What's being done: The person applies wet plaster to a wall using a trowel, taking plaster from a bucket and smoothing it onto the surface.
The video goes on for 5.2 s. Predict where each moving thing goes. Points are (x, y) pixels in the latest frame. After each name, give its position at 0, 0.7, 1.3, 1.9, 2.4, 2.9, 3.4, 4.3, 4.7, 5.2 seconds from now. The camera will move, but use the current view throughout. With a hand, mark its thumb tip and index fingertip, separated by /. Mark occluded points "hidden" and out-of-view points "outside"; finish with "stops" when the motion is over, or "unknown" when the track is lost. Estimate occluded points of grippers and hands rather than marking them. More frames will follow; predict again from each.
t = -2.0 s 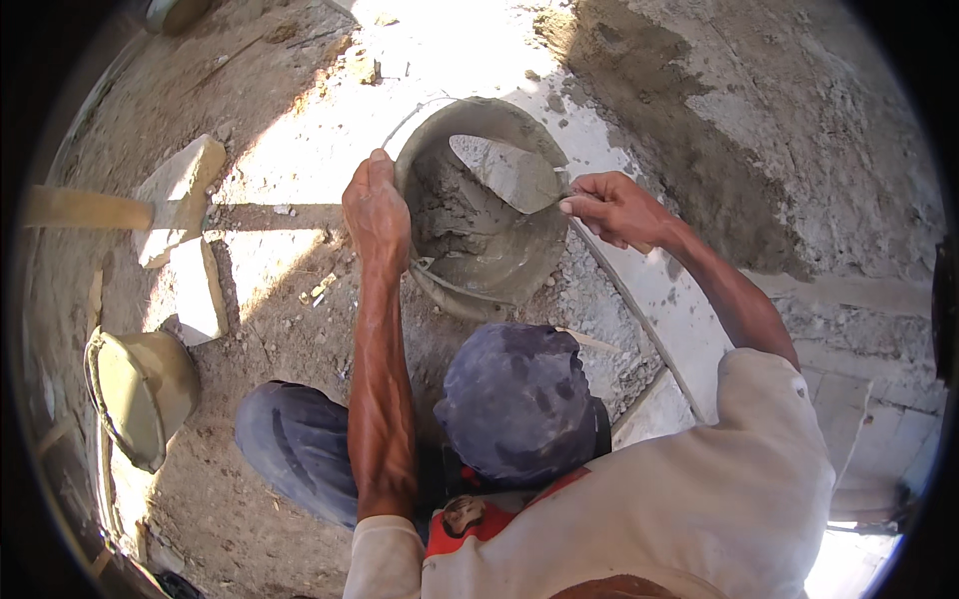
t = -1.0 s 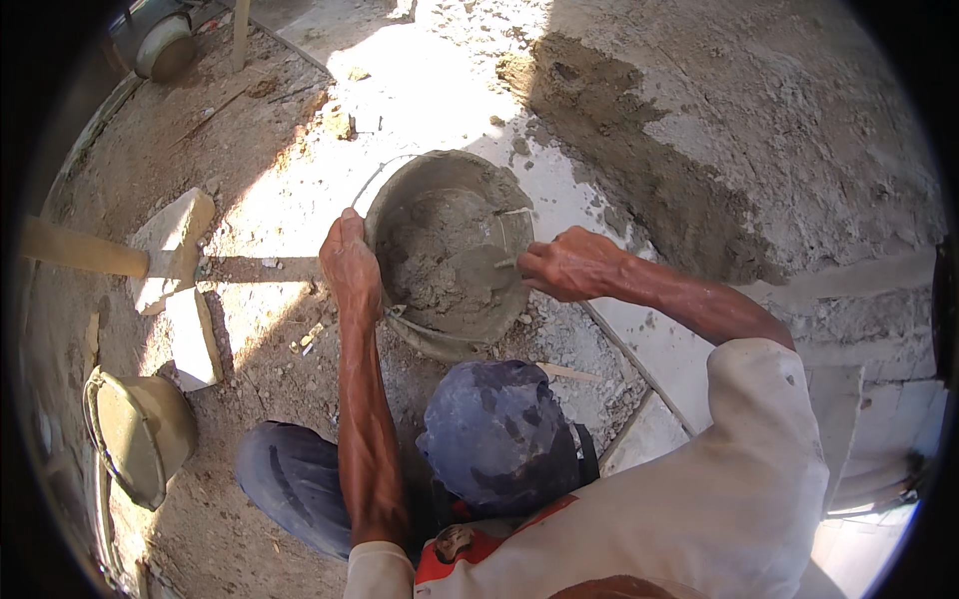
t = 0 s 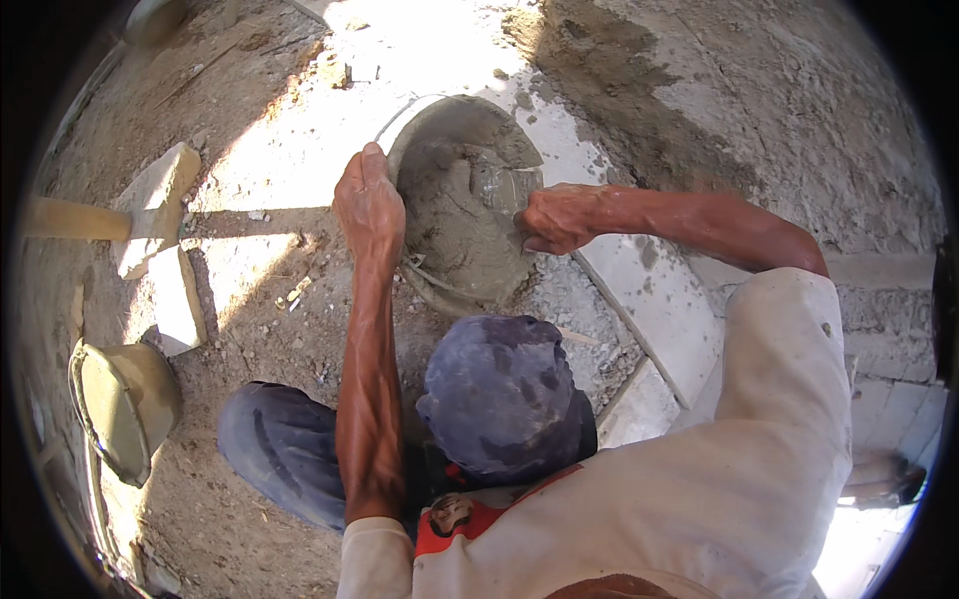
metal trowel with wooden handle: (502, 228) (478, 212) (536, 189) (458, 248) (386, 118) (559, 5) (518, 186) (374, 133) outside (513, 154)
plaster bucket with cracked rim: (465, 205) (451, 206) (461, 206) (435, 202) (402, 218) (398, 224) (484, 189) (402, 218) (402, 223) (453, 192)
left hand: (363, 148)/(383, 176) (356, 147)/(373, 177) (366, 145)/(385, 175) (316, 167)/(338, 175) (268, 207)/(295, 203) (269, 212)/(296, 210) (387, 131)/(402, 156) (272, 206)/(300, 204) (272, 218)/(297, 219) (344, 153)/(367, 167)
right hand: (533, 235)/(543, 224) (513, 221)/(521, 253) (582, 194)/(590, 188) (500, 276)/(511, 269) (443, 126)/(453, 140) (576, 26)/(574, 41) (561, 206)/(565, 200) (440, 128)/(446, 140) outside/(532, 4) (562, 179)/(565, 166)

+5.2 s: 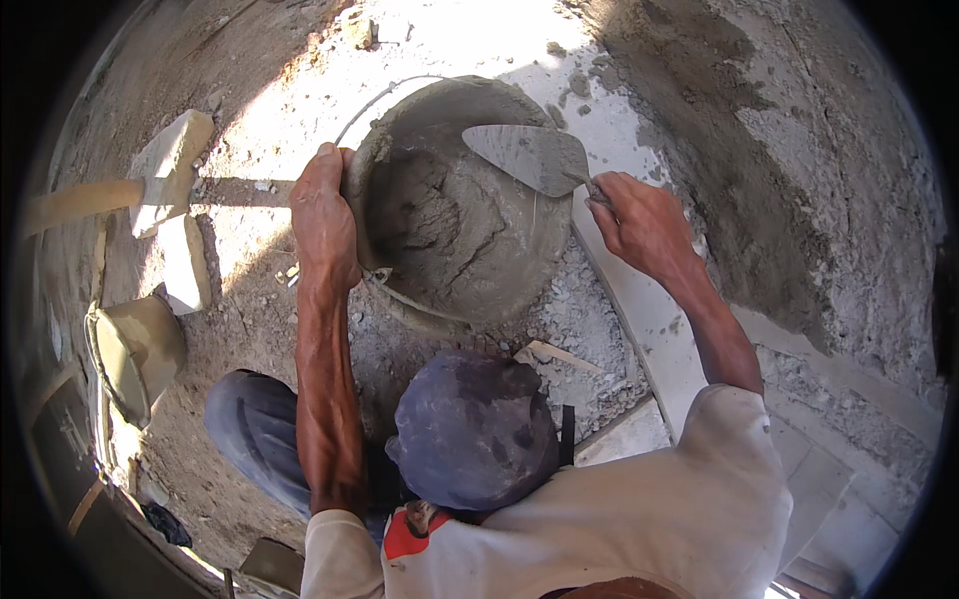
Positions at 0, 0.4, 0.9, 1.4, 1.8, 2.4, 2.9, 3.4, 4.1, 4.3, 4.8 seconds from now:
metal trowel with wooden handle: (547, 160) (494, 269) (411, 235) (719, 4) (541, 179) (470, 269) (332, 160) outside (567, 181) (532, 221) (481, 278)
plaster bucket with cracked rim: (458, 204) (508, 228) (419, 202) (421, 203) (472, 208) (467, 213) (428, 204) (414, 213) (491, 223) (486, 234) (472, 220)
left hand: (331, 152)/(361, 164) (400, 147)/(427, 174) (278, 183)/(308, 178) (282, 181)/(310, 181) (351, 139)/(373, 164) (349, 144)/(372, 166) (280, 178)/(306, 173) (281, 192)/(302, 191) (385, 145)/(404, 173) (383, 154)/(404, 180) (359, 145)/(379, 173)
right hand: (599, 203)/(608, 188) (541, 296)/(548, 282) (481, 263)/(493, 243) (712, 20)/(708, 35) (597, 224)/(604, 211) (519, 302)/(525, 290) (405, 164)/(418, 158) (614, 2)/(611, 23) (621, 236)/(623, 225) (583, 266)/(584, 253) (525, 321)/(528, 302)

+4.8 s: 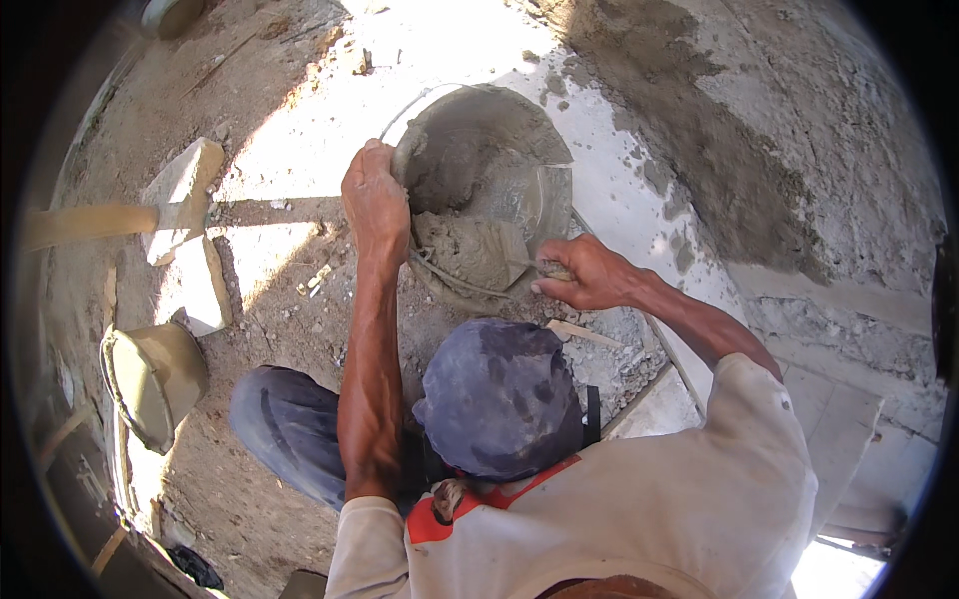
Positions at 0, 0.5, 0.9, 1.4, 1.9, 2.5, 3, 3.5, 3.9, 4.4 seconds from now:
metal trowel with wooden handle: (494, 253) (359, 98) (647, 10) (518, 170) (474, 245) (437, 178) outside (559, 154) (554, 190) (502, 260)
plaster bucket with cracked rim: (481, 198) (418, 204) (423, 204) (494, 195) (470, 196) (431, 205) (440, 205) (478, 190) (504, 203) (507, 209)
left hand: (376, 142)/(393, 168) (293, 192)/(317, 188) (302, 187)/(326, 190) (389, 134)/(406, 157) (357, 148)/(384, 165) (300, 188)/(323, 190) (310, 194)/(325, 200) (353, 144)/(377, 161) (416, 138)/(430, 164) (424, 142)/(438, 165)
right hand: (541, 284)/(540, 269) (443, 93)/(449, 111) (661, 33)/(657, 51) (551, 216)/(555, 204) (524, 273)/(529, 264) (493, 187)/(503, 170) outside (598, 192)/(599, 177) (605, 231)/(604, 221) (539, 289)/(542, 274)

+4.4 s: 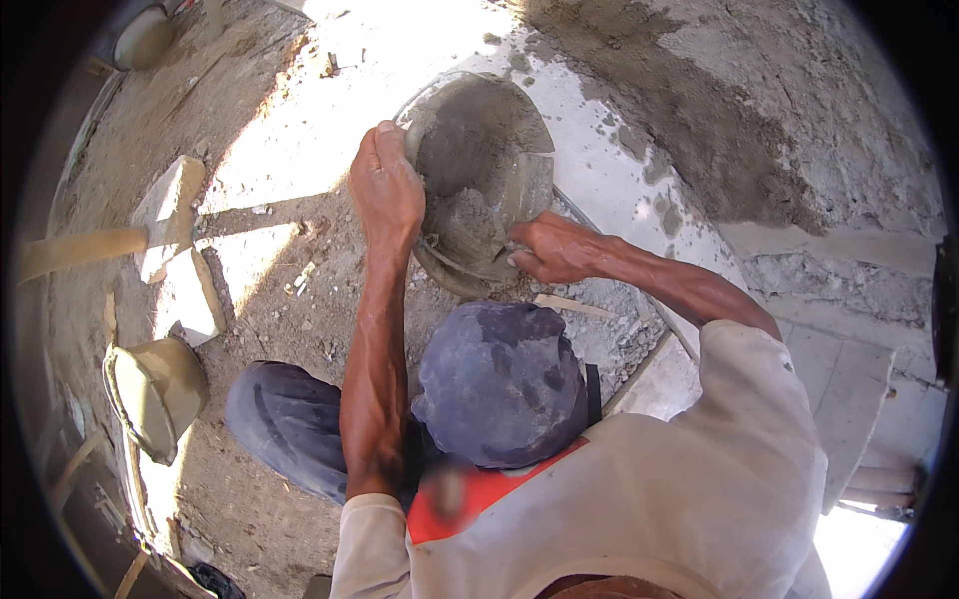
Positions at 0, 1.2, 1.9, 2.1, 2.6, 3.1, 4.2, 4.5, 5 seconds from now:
metal trowel with wooden handle: (479, 235) (693, 58) (443, 168) (439, 215) (373, 166) (694, 41) hidden hidden (315, 324)
plaster bucket with cracked rim: (478, 183) (409, 174) (466, 177) (454, 181) (401, 173) (397, 162) stops
left hand: (383, 123)/(402, 145) (282, 174)/(309, 169) (363, 128)/(380, 147) (349, 132)/(367, 150) (277, 174)/(298, 164) (205, 167)/(224, 180) outside outside outside
right hand: (519, 261)/(522, 247) (705, 91)/(704, 109) (484, 202)/(488, 193) (486, 243)/(490, 230) (449, 187)/(459, 173) (684, 70)/(677, 82) (330, 303)/(334, 293) (341, 319)/(348, 305) (340, 340)/(351, 326)

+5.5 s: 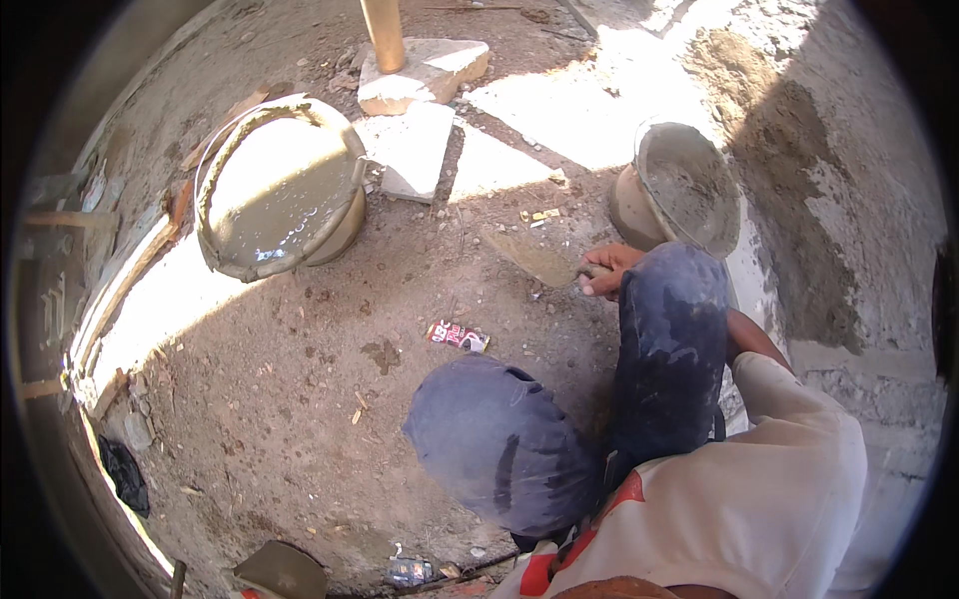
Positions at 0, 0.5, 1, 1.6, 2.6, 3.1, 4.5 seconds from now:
metal trowel with wooden handle: (545, 264) (523, 287) (550, 282) (550, 254) (532, 251) (696, 173) (700, 243)
plaster bucket with cracked rim: (677, 192) (677, 192) (677, 192) (677, 192) (677, 192) (677, 192) (700, 218)
plastic cup with red label: (252, 524) (234, 371) (680, 188) hidden hidden hidden hidden
left hand: (232, 587)/(230, 585) (219, 429)/(211, 412) (668, 173)/(678, 174) (190, 537)/(187, 533) (206, 491)/(192, 491) (631, 110)/(595, 120) (698, 146)/(685, 161)
right hand: (586, 292)/(588, 283) (564, 319)/(557, 303) (596, 306)/(580, 287) (587, 290)/(574, 269) (567, 278)/(563, 273) (716, 233)/(701, 221) (727, 264)/(728, 257)

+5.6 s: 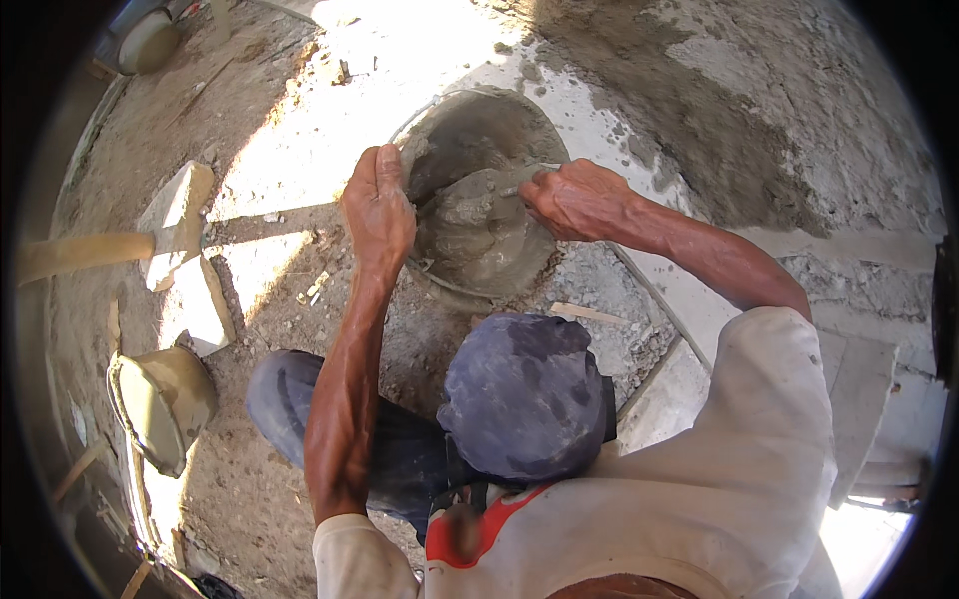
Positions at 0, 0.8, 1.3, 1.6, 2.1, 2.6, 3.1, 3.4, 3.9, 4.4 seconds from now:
metal trowel with wooden handle: (487, 198) (477, 273) (445, 239) (448, 205) (513, 147) (482, 215) (506, 177) (511, 226) (469, 248) (481, 215)
left hand: (386, 143)/(400, 165) (384, 147)/(402, 172) (383, 146)/(398, 168) (380, 146)/(394, 166) (389, 143)/(401, 158) (372, 152)/(390, 168) (408, 157)/(417, 161) (408, 156)/(419, 162) (404, 148)/(415, 167) (378, 147)/(392, 160)
right hand: (542, 207)/(551, 194) (504, 267)/(523, 276) (462, 254)/(469, 269) (494, 203)/(484, 223) (555, 179)/(559, 174) (544, 216)/(545, 207) (552, 190)/(554, 186) (542, 241)/(543, 231) (479, 259)/(493, 270) (532, 205)/(527, 226)

